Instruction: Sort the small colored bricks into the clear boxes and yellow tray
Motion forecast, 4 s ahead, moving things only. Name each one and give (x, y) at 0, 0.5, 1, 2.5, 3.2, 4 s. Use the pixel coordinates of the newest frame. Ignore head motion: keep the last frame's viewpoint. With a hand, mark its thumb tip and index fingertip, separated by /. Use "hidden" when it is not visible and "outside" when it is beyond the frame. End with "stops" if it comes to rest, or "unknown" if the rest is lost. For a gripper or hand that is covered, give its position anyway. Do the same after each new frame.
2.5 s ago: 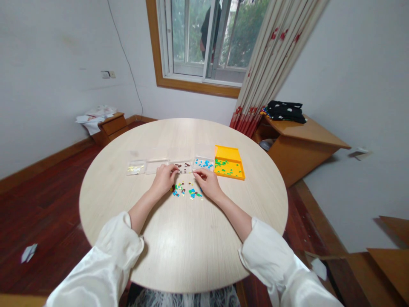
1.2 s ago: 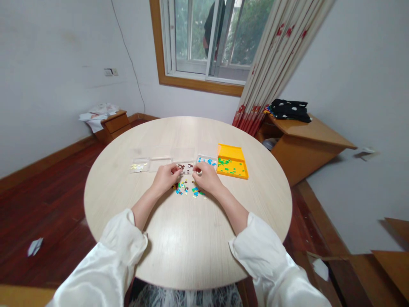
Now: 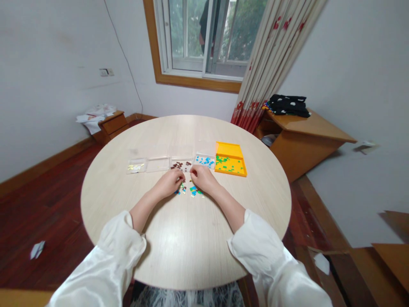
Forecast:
left hand: (181, 180)/(184, 183) (183, 172)/(184, 171) (185, 170)/(184, 167) (159, 154)/(157, 159) (154, 159)/(157, 158) (165, 161)/(167, 162)
right hand: (193, 173)/(189, 176) (189, 170)/(187, 172) (187, 167)/(183, 168) (182, 178)/(177, 178) (176, 187)/(170, 185) (181, 183)/(174, 183)

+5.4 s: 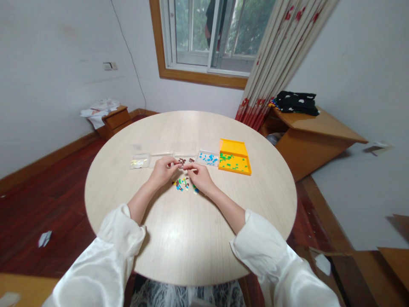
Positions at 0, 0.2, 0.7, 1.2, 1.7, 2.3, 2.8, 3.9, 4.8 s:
small brown brick: hidden hidden hidden (180, 180) (184, 166) (180, 163) (176, 162) hidden hidden
small brown brick: (182, 167) (176, 160) hidden hidden hidden hidden hidden hidden hidden
left hand: (180, 165)/(181, 166) (176, 161)/(178, 162) (174, 162)/(175, 162) (174, 162)/(173, 160) (182, 168)/(184, 168) (179, 164)/(180, 165) (176, 162)/(175, 165) (180, 164)/(181, 165) (186, 169)/(187, 168)
right hand: (188, 171)/(181, 170) (182, 179)/(175, 180) (179, 183)/(173, 183) (181, 181)/(179, 182) (187, 169)/(184, 169) (183, 173)/(181, 173) (178, 184)/(170, 186) (183, 173)/(181, 174) (187, 167)/(186, 166)

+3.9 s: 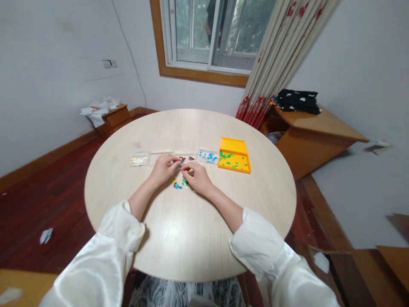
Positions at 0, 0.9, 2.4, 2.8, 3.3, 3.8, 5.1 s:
small brown brick: hidden hidden hidden (176, 183) (177, 183) (180, 177) (185, 163)
left hand: (180, 162)/(181, 163) (186, 167)/(187, 166) (176, 160)/(177, 153) (175, 159)/(177, 155) (174, 159)/(176, 156) (175, 159)/(176, 156) (184, 165)/(185, 166)
right hand: (183, 171)/(180, 172) (187, 165)/(185, 164) (174, 184)/(174, 186) (180, 183)/(175, 185) (179, 184)/(175, 185) (181, 177)/(179, 180) (188, 166)/(186, 161)

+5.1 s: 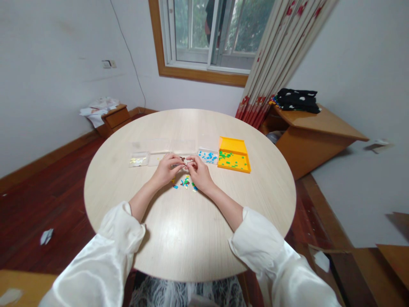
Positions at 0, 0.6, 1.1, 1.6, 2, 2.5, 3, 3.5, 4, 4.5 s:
small yellow brick: (173, 181) (173, 181) (174, 181) (175, 181) (177, 181) (186, 166) (185, 165) (166, 154) hidden hidden
small brown brick: (185, 163) (175, 160) hidden hidden hidden hidden hidden hidden hidden hidden
left hand: (183, 165)/(185, 166) (175, 159)/(175, 162) (176, 160)/(175, 163) (177, 159)/(175, 164) (177, 159)/(176, 164) (186, 167)/(187, 167) (184, 166)/(185, 167) (166, 155)/(167, 158) (153, 152)/(153, 156) (154, 152)/(153, 158)
right hand: (188, 165)/(186, 160) (178, 179)/(173, 180) (176, 183)/(171, 184) (177, 183)/(174, 184) (178, 181)/(175, 184) (191, 165)/(189, 165) (190, 167)/(187, 168) (184, 172)/(178, 173) (178, 184)/(172, 183) (178, 182)/(173, 183)

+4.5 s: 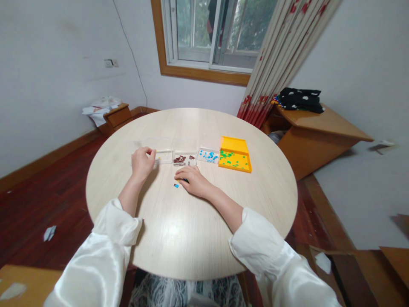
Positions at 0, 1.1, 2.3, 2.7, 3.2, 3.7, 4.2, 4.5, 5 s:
small yellow brick: hidden hidden hidden hidden (181, 177) (185, 165) stops
left hand: (154, 151)/(154, 156) (160, 149)/(157, 158) (174, 156)/(175, 160) (162, 149)/(163, 150) (159, 149)/(160, 149) (169, 154)/(170, 156) (184, 168)/(184, 166) stops
right hand: (178, 181)/(174, 182) (179, 180)/(178, 183) (185, 168)/(180, 166) (180, 179)/(179, 177) (182, 177)/(181, 179) (187, 170)/(182, 169) (187, 166)/(183, 162) (186, 167)/(181, 161) (186, 166)/(180, 161)

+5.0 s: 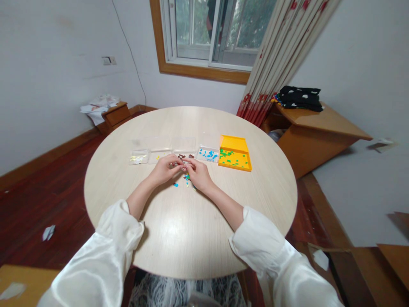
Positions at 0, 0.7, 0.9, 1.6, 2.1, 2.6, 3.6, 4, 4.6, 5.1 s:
small blue brick: (176, 184) (176, 184) (176, 184) hidden hidden hidden hidden hidden (180, 179) (182, 168)
small yellow brick: (184, 164) (171, 155) (166, 152) hidden hidden hidden hidden hidden hidden hidden
left hand: (184, 166)/(184, 168) (171, 157)/(173, 157) (166, 153)/(168, 154) (159, 155)/(162, 152) (160, 155)/(163, 153) (161, 156)/(164, 155) (161, 158)/(165, 157) (165, 158)/(169, 159) (173, 162)/(177, 163) (181, 170)/(183, 169)
right hand: (186, 165)/(180, 160) (183, 169)/(178, 164) (182, 174)/(176, 174) (174, 187)/(173, 184) (175, 186)/(174, 186) (175, 186)/(175, 185) (176, 184)/(176, 185) (177, 182)/(176, 182) (180, 175)/(177, 178) (183, 169)/(182, 168)

